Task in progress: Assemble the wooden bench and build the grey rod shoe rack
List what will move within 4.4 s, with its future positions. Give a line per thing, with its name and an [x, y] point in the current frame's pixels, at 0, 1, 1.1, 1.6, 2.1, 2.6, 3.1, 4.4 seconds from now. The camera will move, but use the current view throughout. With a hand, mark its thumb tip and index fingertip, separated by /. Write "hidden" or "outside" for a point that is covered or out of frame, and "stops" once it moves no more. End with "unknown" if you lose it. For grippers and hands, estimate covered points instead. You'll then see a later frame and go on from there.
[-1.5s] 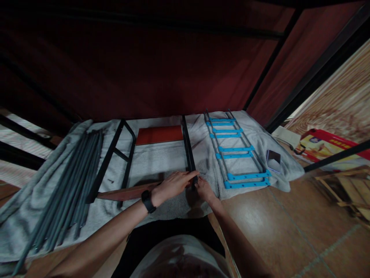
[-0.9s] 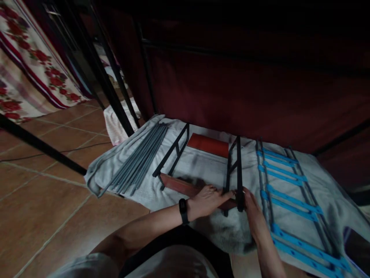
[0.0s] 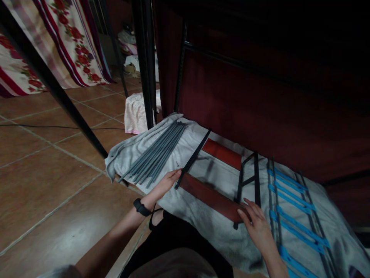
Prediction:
wooden bench with black metal frame: [216, 178] [220, 177] [221, 177] [221, 177] [221, 175] [218, 176] [217, 176] [206, 172]
left hand: [183, 172]/[186, 172] [185, 179]/[186, 164] [185, 179]/[186, 164] [186, 179]/[186, 165] [185, 180]/[185, 166] [176, 181]/[185, 173] [180, 168]/[182, 167] [174, 168]/[179, 171]
right hand: [241, 214]/[240, 205] [241, 217]/[239, 207] [241, 217]/[239, 207] [241, 217]/[240, 206] [223, 206]/[220, 191] [188, 181]/[181, 165] [189, 181]/[183, 163] [190, 182]/[184, 165]

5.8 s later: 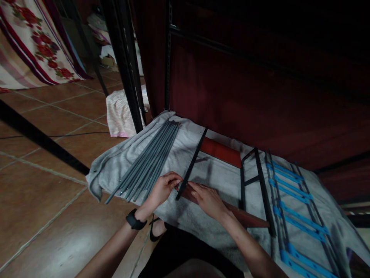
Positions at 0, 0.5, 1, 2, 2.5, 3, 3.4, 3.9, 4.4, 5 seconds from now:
right hand: [193, 193]/[185, 182] [194, 192]/[186, 183] [194, 193]/[186, 185] [192, 192]/[183, 179] [191, 192]/[184, 179] [191, 192]/[184, 179] [191, 193]/[184, 179] [191, 192]/[184, 178] [192, 192]/[188, 175] [191, 192]/[188, 174]

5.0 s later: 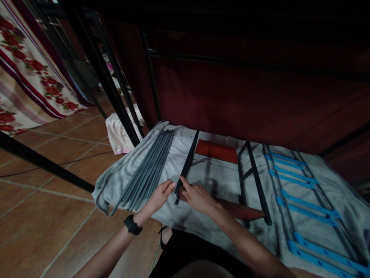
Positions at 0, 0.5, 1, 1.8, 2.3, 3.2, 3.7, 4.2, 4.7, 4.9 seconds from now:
wooden bench with black metal frame: [218, 180] [218, 180] [219, 180] [220, 180] [220, 180] [222, 181] [230, 179] [233, 184] [239, 184] [241, 185]
left hand: [176, 185]/[172, 192] [176, 185]/[173, 193] [178, 185]/[174, 191] [175, 185]/[173, 192] [175, 183]/[172, 192] [176, 184]/[173, 189] [251, 210]/[253, 196] [265, 220]/[266, 200] stops
right hand: [184, 193]/[180, 178] [184, 193]/[179, 178] [183, 193]/[180, 177] [190, 194]/[188, 193] [192, 194]/[188, 194] [208, 206]/[202, 192] [285, 222]/[274, 213] [269, 220]/[264, 209] [270, 216]/[263, 210] [281, 217]/[275, 215]

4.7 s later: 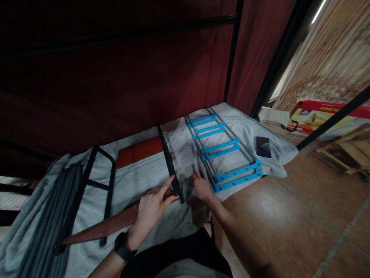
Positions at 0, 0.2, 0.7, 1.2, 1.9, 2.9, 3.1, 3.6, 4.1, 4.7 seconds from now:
wooden bench with black metal frame: [131, 189] [132, 189] [136, 188] [136, 188] [133, 190] [136, 187] [135, 188] [129, 189] [126, 191] [121, 194]
small metal screw: hidden [189, 182] [180, 185] [179, 185] [177, 187] [175, 188] hidden hidden hidden hidden
left hand: [175, 197]/[172, 177] [175, 197]/[172, 177] [173, 196]/[170, 177] [174, 197]/[171, 177] [168, 194]/[171, 187] [167, 193]/[169, 189] [168, 194]/[170, 189] stops
right hand: [195, 183]/[191, 181] [192, 182]/[188, 183] [185, 184]/[180, 186] [185, 182]/[181, 185] [178, 184]/[176, 189] [175, 185]/[174, 187] [174, 183]/[175, 189] [178, 185]/[176, 187] [178, 187]/[177, 188] [175, 187]/[176, 192]

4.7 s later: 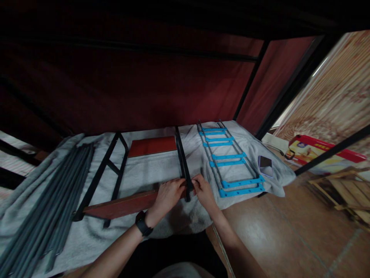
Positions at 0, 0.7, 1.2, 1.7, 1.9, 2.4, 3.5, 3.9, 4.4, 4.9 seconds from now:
left hand: [182, 187]/[186, 182] [183, 187]/[187, 183] [183, 188]/[187, 185] [183, 188]/[186, 186] [183, 188]/[187, 186] [184, 187]/[187, 183] [182, 189]/[185, 183] [172, 191]/[180, 183] [87, 204]/[89, 194] [68, 215]/[81, 212]

